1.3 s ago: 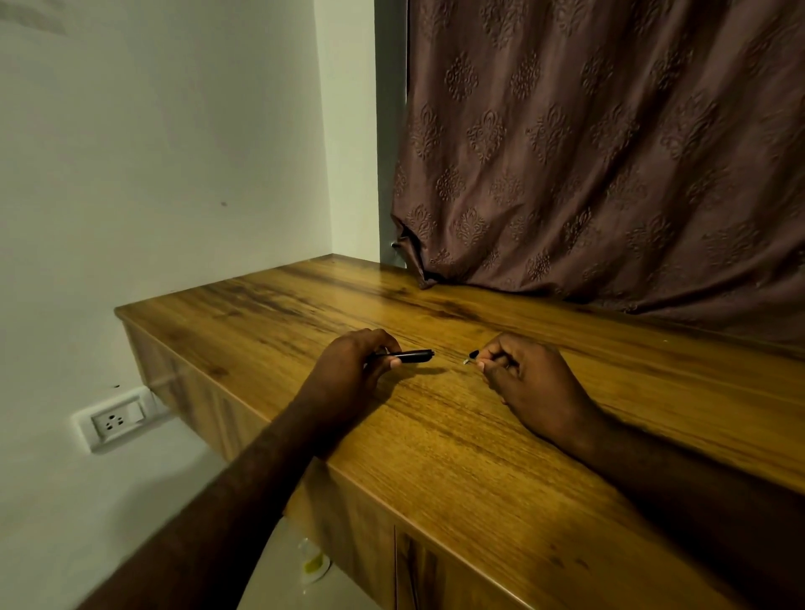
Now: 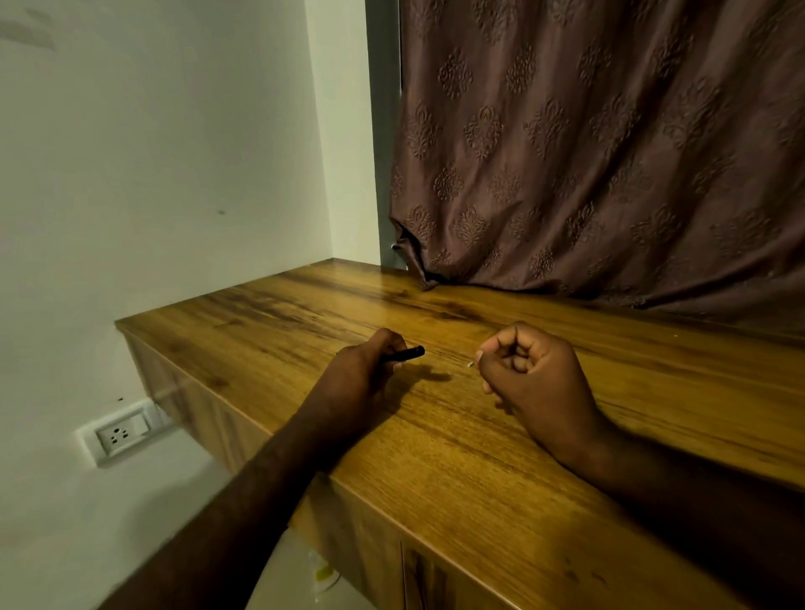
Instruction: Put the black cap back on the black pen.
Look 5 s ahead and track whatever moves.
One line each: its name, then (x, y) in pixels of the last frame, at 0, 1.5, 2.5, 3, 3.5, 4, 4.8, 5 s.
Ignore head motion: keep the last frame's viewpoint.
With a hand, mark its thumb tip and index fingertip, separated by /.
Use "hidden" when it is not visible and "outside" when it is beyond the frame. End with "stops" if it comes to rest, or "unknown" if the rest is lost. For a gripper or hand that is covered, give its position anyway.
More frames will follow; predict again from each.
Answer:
black pen: (398, 356) (406, 362) (422, 363) (419, 360) (423, 360) (428, 349) (428, 340) (428, 339)
left hand: (415, 360)/(409, 351) (404, 368)/(414, 355) (423, 370)/(435, 355) (419, 366)/(429, 354) (421, 367)/(435, 353) (425, 359)/(420, 351) (428, 349)/(424, 343) (430, 349)/(423, 344)
right hand: (475, 353)/(478, 357) (470, 358)/(468, 363) (465, 361)/(453, 346) (456, 369)/(444, 331) (452, 366)/(449, 343) (504, 330)/(504, 340) (470, 366)/(470, 355) (463, 365)/(465, 363)

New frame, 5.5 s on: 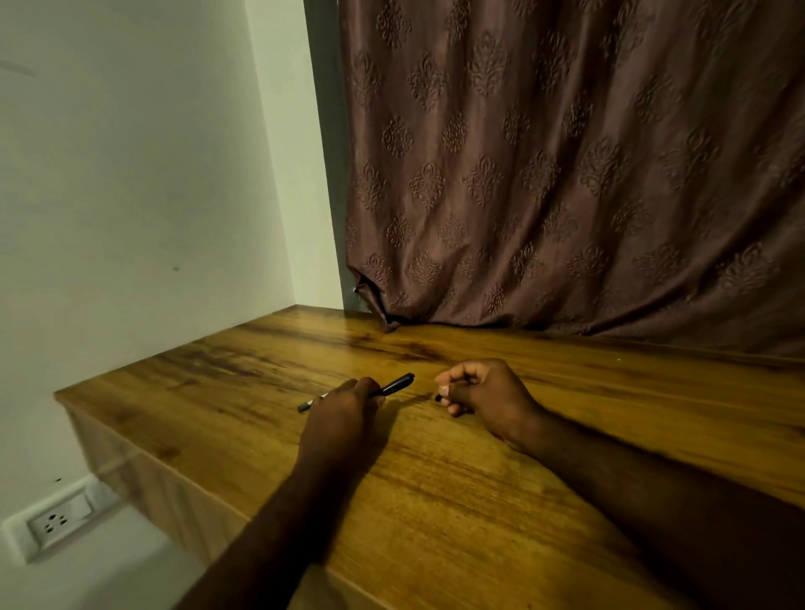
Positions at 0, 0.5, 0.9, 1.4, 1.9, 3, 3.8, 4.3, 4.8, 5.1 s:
small black pen cap: (438, 397) hidden hidden hidden (438, 396) (434, 378) (427, 390) (427, 383) hidden hidden
left hand: (386, 401)/(384, 394) (395, 405)/(394, 396) (394, 404)/(395, 398) (395, 408)/(395, 404) (396, 399)/(391, 401) (393, 403)/(391, 395) (391, 406)/(396, 399) (401, 397)/(395, 401) (408, 402)/(401, 402) (380, 389)/(381, 385)
right hand: (439, 392)/(437, 387) (432, 389)/(429, 386) (433, 390)/(427, 389) (430, 390)/(424, 397) (444, 359)/(439, 376) (439, 381)/(429, 375) (429, 387)/(421, 389) (432, 382)/(428, 384) (413, 377)/(416, 389) (418, 354)/(423, 353)

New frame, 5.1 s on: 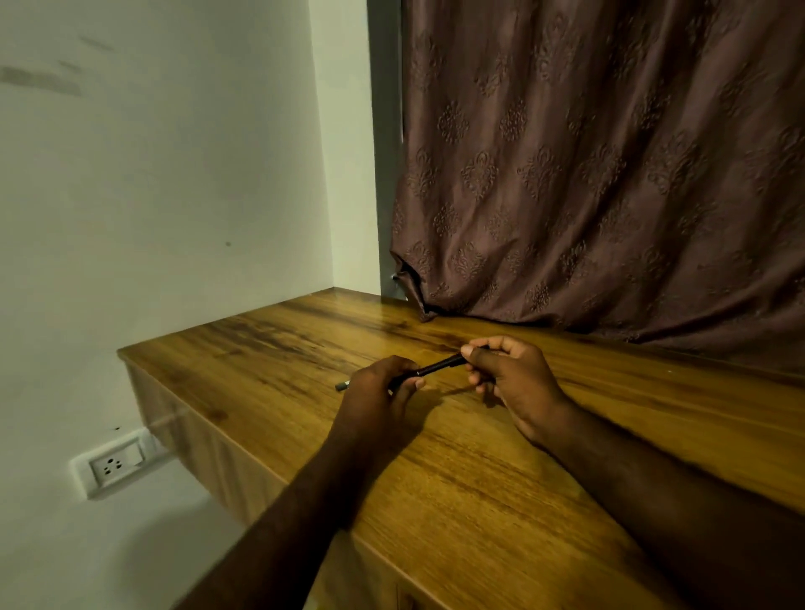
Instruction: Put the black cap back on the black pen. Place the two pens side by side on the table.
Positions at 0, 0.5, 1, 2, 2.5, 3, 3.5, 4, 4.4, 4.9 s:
black pen: (430, 369) (446, 358) (447, 366) (452, 366) (454, 364) (454, 364) (454, 364) (455, 365) (460, 362) (473, 358)
left hand: (421, 378)/(422, 374) (408, 371)/(396, 349) (409, 372)/(416, 375) (412, 395)/(422, 389) (412, 396)/(417, 389) (414, 397)/(415, 390) (413, 400)/(413, 391) (413, 401)/(415, 392) (417, 402)/(420, 388) (414, 403)/(412, 366)
right hand: (462, 348)/(466, 347) (459, 361)/(454, 355) (464, 357)/(479, 349) (459, 356)/(486, 340) (462, 356)/(492, 341) (461, 355)/(493, 339) (464, 354)/(494, 338) (465, 354)/(494, 340) (471, 352)/(499, 339) (485, 354)/(520, 345)

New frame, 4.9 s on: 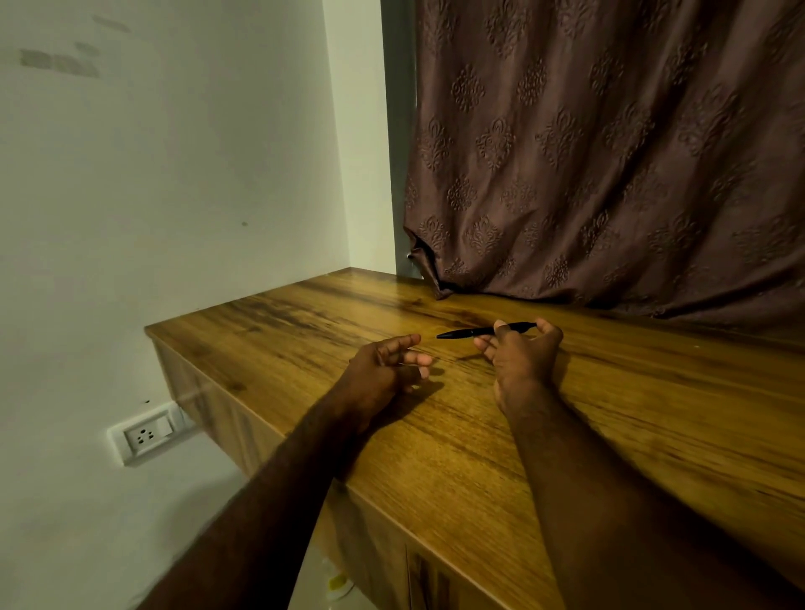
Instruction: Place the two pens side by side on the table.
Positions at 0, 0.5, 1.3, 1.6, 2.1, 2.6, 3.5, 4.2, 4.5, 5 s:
black pen: (485, 331) (488, 327) (485, 329) (484, 330) (481, 329) (477, 329) (457, 343) (405, 369) (399, 371) (391, 356)
left hand: (425, 374)/(423, 339) (426, 384)/(419, 339) (429, 385)/(421, 342) (430, 382)/(423, 344) (436, 382)/(424, 342) (443, 379)/(433, 341) (416, 365)/(420, 353) (381, 371)/(376, 375) (382, 376)/(376, 378) (362, 363)/(356, 370)
right hand: (498, 326)/(535, 318) (499, 322)/(537, 314) (502, 325)/(537, 316) (500, 325)/(534, 316) (498, 324)/(532, 313) (495, 322)/(529, 312) (469, 331)/(513, 314) (437, 361)/(424, 352) (420, 363)/(402, 360) (418, 347)/(407, 342)

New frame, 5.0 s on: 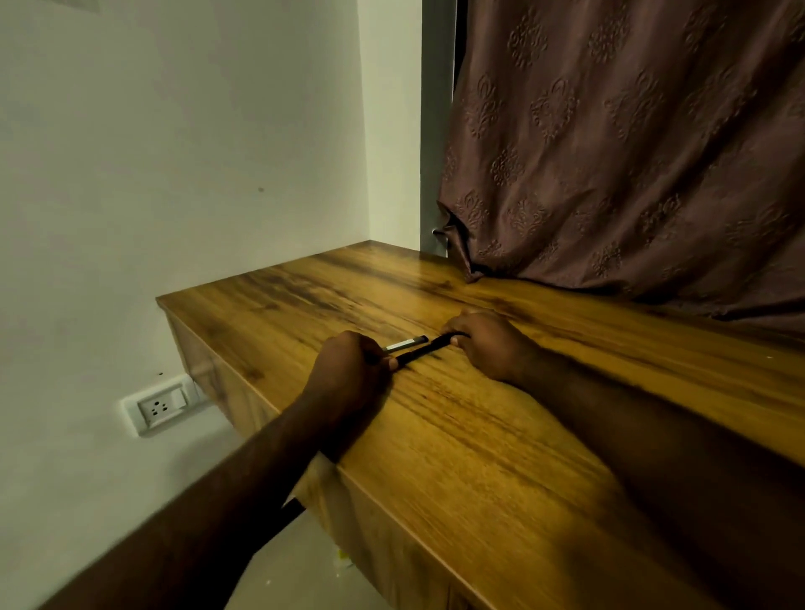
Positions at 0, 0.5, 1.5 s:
left hand: (392, 358)/(385, 365) (390, 346)/(387, 341) (389, 325)/(388, 341)

